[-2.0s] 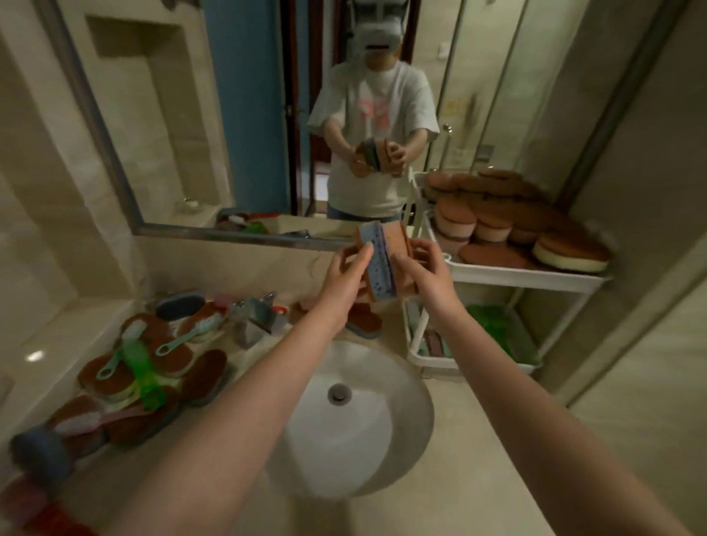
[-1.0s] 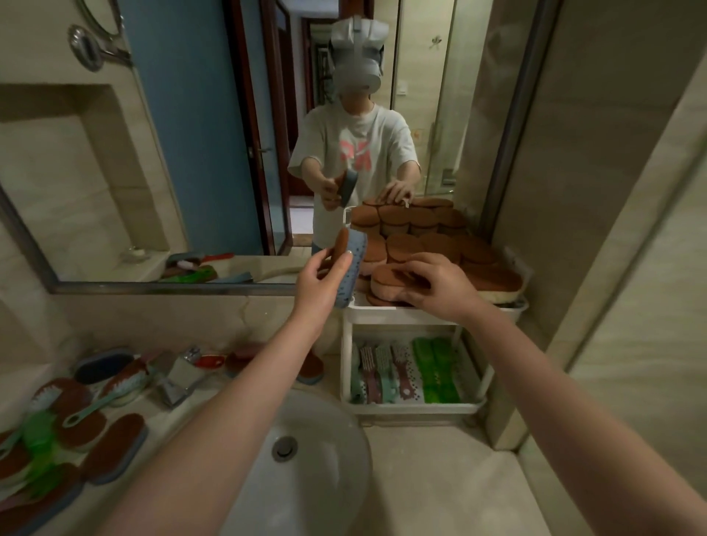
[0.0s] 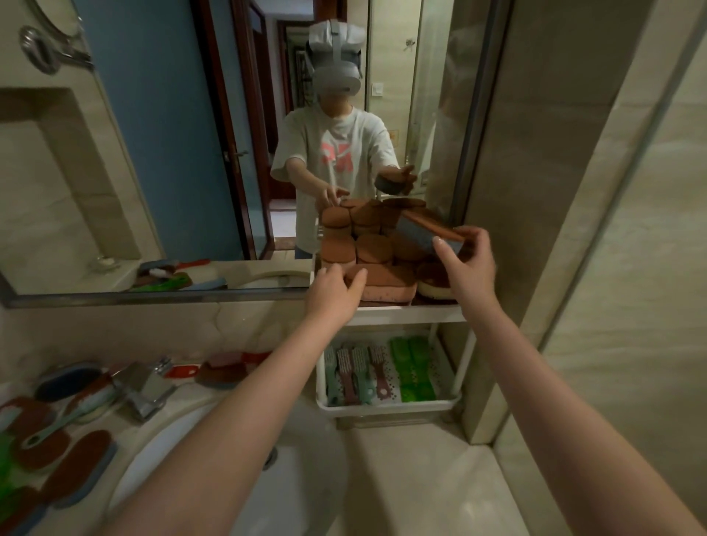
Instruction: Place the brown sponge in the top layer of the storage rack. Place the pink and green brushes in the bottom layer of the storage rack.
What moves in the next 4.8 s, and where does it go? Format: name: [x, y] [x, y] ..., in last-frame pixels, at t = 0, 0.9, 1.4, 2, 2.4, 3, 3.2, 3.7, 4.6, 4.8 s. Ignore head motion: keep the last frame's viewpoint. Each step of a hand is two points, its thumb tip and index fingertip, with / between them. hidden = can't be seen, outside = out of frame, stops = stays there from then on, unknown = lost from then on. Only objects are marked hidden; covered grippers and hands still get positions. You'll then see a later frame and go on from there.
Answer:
blue sponge with brown top: [429, 233] [445, 236] [453, 238] stops
pink brush: outside outside outside outside outside outside outside outside [75, 449] [130, 446]
translucent green brush: outside outside outside outside outside outside outside outside [119, 402] [166, 404]
blue sponge with brown top: outside outside outside outside outside outside outside outside [278, 467] [278, 467]
left hand: [362, 267]/[344, 270] [392, 295]/[355, 264] [284, 281]/[279, 275] [4, 459]/[8, 460] outside outside outside outside [77, 454]/[81, 452] [134, 454]/[132, 451]
right hand: [437, 238]/[454, 231] [439, 250]/[461, 233] [319, 294]/[326, 275] [65, 452]/[80, 431] outside/[5, 508] outside/[7, 494] outside/[5, 497] outside/[14, 471] [128, 435]/[134, 429] [180, 436]/[181, 427]

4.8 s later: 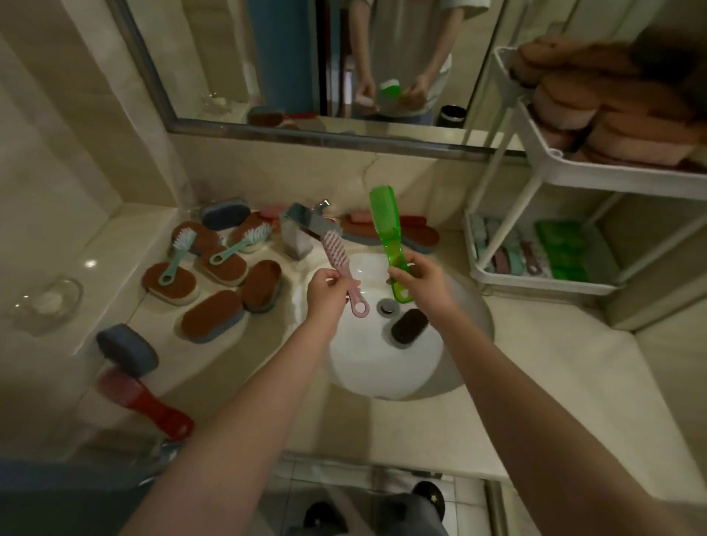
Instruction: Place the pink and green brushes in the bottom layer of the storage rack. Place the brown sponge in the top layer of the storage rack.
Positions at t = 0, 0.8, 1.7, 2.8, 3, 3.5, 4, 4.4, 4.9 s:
pink brush: [345, 273] [535, 285] [531, 261] [528, 260] [530, 253] [554, 249] [533, 257] stops
translucent green brush: [391, 241] [589, 263] [583, 249] [579, 247] [574, 252] stops
left hand: [345, 281]/[343, 278] [532, 295]/[534, 291] [532, 269]/[539, 264] [534, 265]/[541, 264] [542, 256]/[541, 255] [549, 255]/[545, 260] [449, 287]/[453, 292] [392, 302]/[391, 306] [363, 298]/[357, 297]
right hand: [391, 273]/[393, 265] [603, 289]/[590, 294] [589, 266]/[579, 270] [577, 266]/[573, 273] [566, 251]/[560, 255] [562, 261]/[569, 269] [537, 253]/[540, 258] [446, 316]/[441, 304] [416, 341]/[406, 325]

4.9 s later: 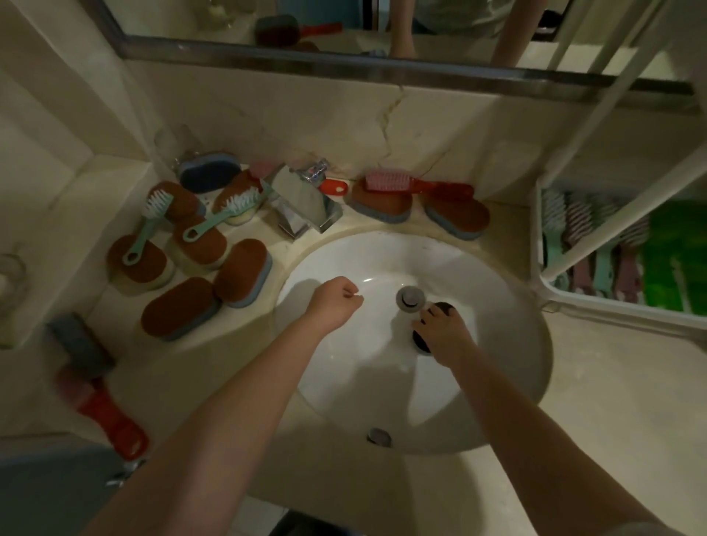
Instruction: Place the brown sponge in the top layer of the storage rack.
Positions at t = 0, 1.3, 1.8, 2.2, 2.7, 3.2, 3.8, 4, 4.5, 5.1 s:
blue sponge with brown top: [433, 327] [147, 294] [176, 228] [352, 92] outside outside outside outside outside outside
blue sponge with brown top: [243, 272] [243, 276] [248, 207] [411, 80] outside outside outside outside outside outside
left hand: [360, 294]/[355, 290] [163, 289]/[160, 285] [172, 211]/[180, 208] [357, 64]/[359, 61] outside outside outside outside outside [256, 113]/[266, 122]
right hand: [430, 346]/[420, 324] [254, 282]/[223, 253] [219, 213]/[249, 179] [400, 48]/[428, 38] outside outside outside outside outside [302, 170]/[305, 135]

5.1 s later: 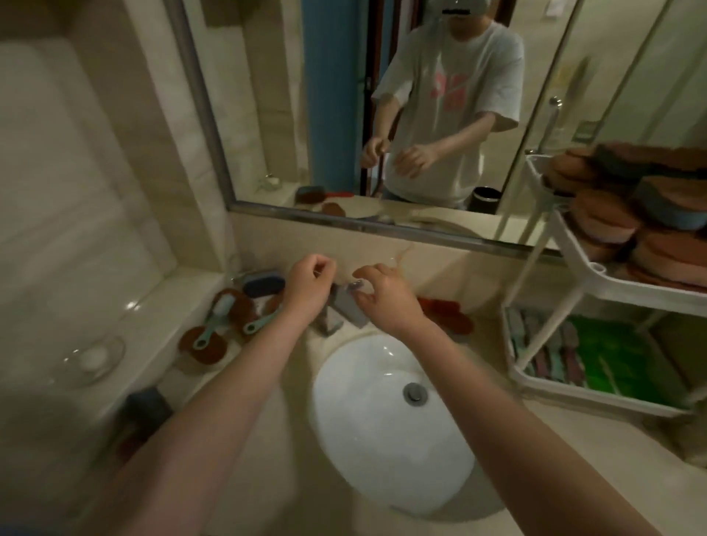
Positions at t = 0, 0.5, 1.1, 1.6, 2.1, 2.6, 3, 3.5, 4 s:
blue sponge with brown top: [216, 398] [216, 398] [205, 378] [259, 309] [444, 233] [586, 182] [584, 191] stops
blue sponge with brown top: [149, 407] [149, 407] [120, 419] [206, 315] [398, 234] [514, 198] [531, 198] [683, 227] outside
left hand: [333, 263]/[334, 266] [155, 366]/[149, 372] [157, 412]/[103, 409] [216, 312]/[200, 303] [400, 229]/[376, 219] [507, 194]/[474, 182] [515, 193]/[487, 180] [640, 197]/[637, 202] [679, 265]/[659, 241]
right hand: [355, 292]/[355, 274] [232, 388]/[220, 351] [208, 396]/[212, 357] [251, 307]/[272, 300] [441, 245]/[462, 222] [577, 191]/[612, 179] [581, 190]/[612, 185] [693, 210]/[693, 197] outside

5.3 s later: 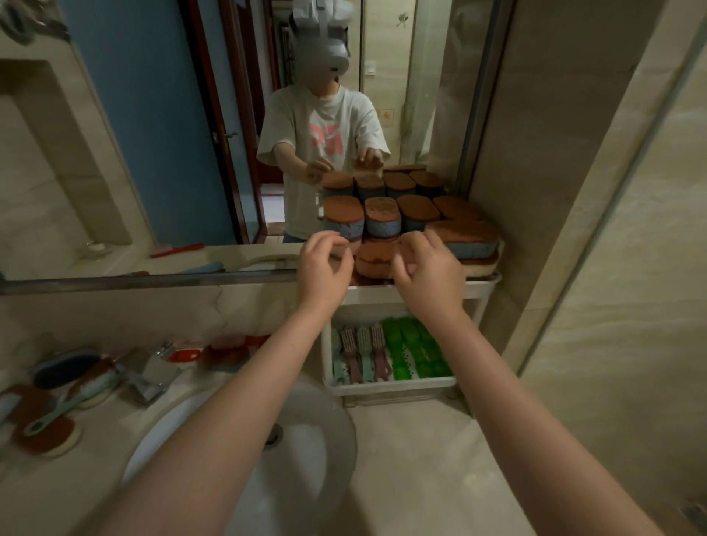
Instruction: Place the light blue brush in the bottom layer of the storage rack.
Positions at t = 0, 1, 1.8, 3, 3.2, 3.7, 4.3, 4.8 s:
light blue brush: outside outside outside [58, 368] [128, 354] [276, 364] [284, 363] [319, 389]
light blue brush: [72, 402] [72, 402] [63, 407] [126, 357] [195, 355] [342, 368] [342, 352] [340, 352]
left hand: [345, 250]/[346, 243] outside outside [67, 384]/[79, 382] [145, 371]/[149, 374] [282, 389]/[285, 388] [288, 389]/[289, 387] [317, 414]/[318, 411]
right hand: [398, 252]/[402, 242] [54, 421]/[66, 416] [20, 428]/[30, 437] [119, 383]/[114, 392] [191, 377]/[183, 382] [341, 400]/[335, 404] [349, 362]/[352, 359] [353, 368]/[347, 365]

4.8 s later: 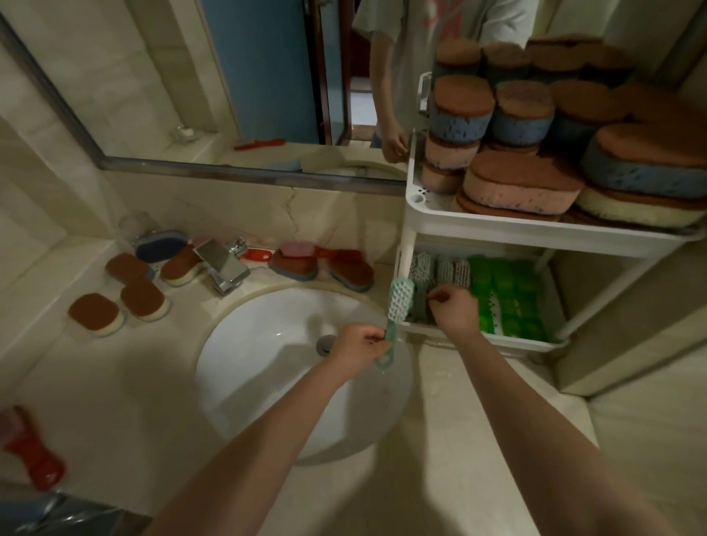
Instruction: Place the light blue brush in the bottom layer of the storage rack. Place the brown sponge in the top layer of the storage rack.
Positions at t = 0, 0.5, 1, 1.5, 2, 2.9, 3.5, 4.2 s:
light blue brush: [394, 318] [466, 305] [451, 280] [450, 279] [448, 291] stops
yellow sponge with brown top: [96, 314] [96, 314] [96, 314] [96, 314] [96, 314] [104, 316] [113, 271] [194, 139]
yellow sponge with brown top: [145, 300] [145, 300] [145, 300] [145, 300] [145, 300] [153, 296] [149, 262] [234, 133]
left hand: [387, 342]/[388, 338] [460, 322]/[454, 330] [412, 291]/[403, 284] [391, 296]/[389, 290] [249, 285]/[251, 285] [113, 306]/[105, 309] [98, 264]/[88, 261] [184, 133]/[185, 124]
right hand: [436, 302]/[429, 296] [462, 301]/[472, 311] [453, 273]/[448, 281] [437, 296]/[441, 294] [287, 294]/[287, 295] [137, 314]/[147, 283] [134, 252]/[150, 251] [211, 108]/[240, 117]

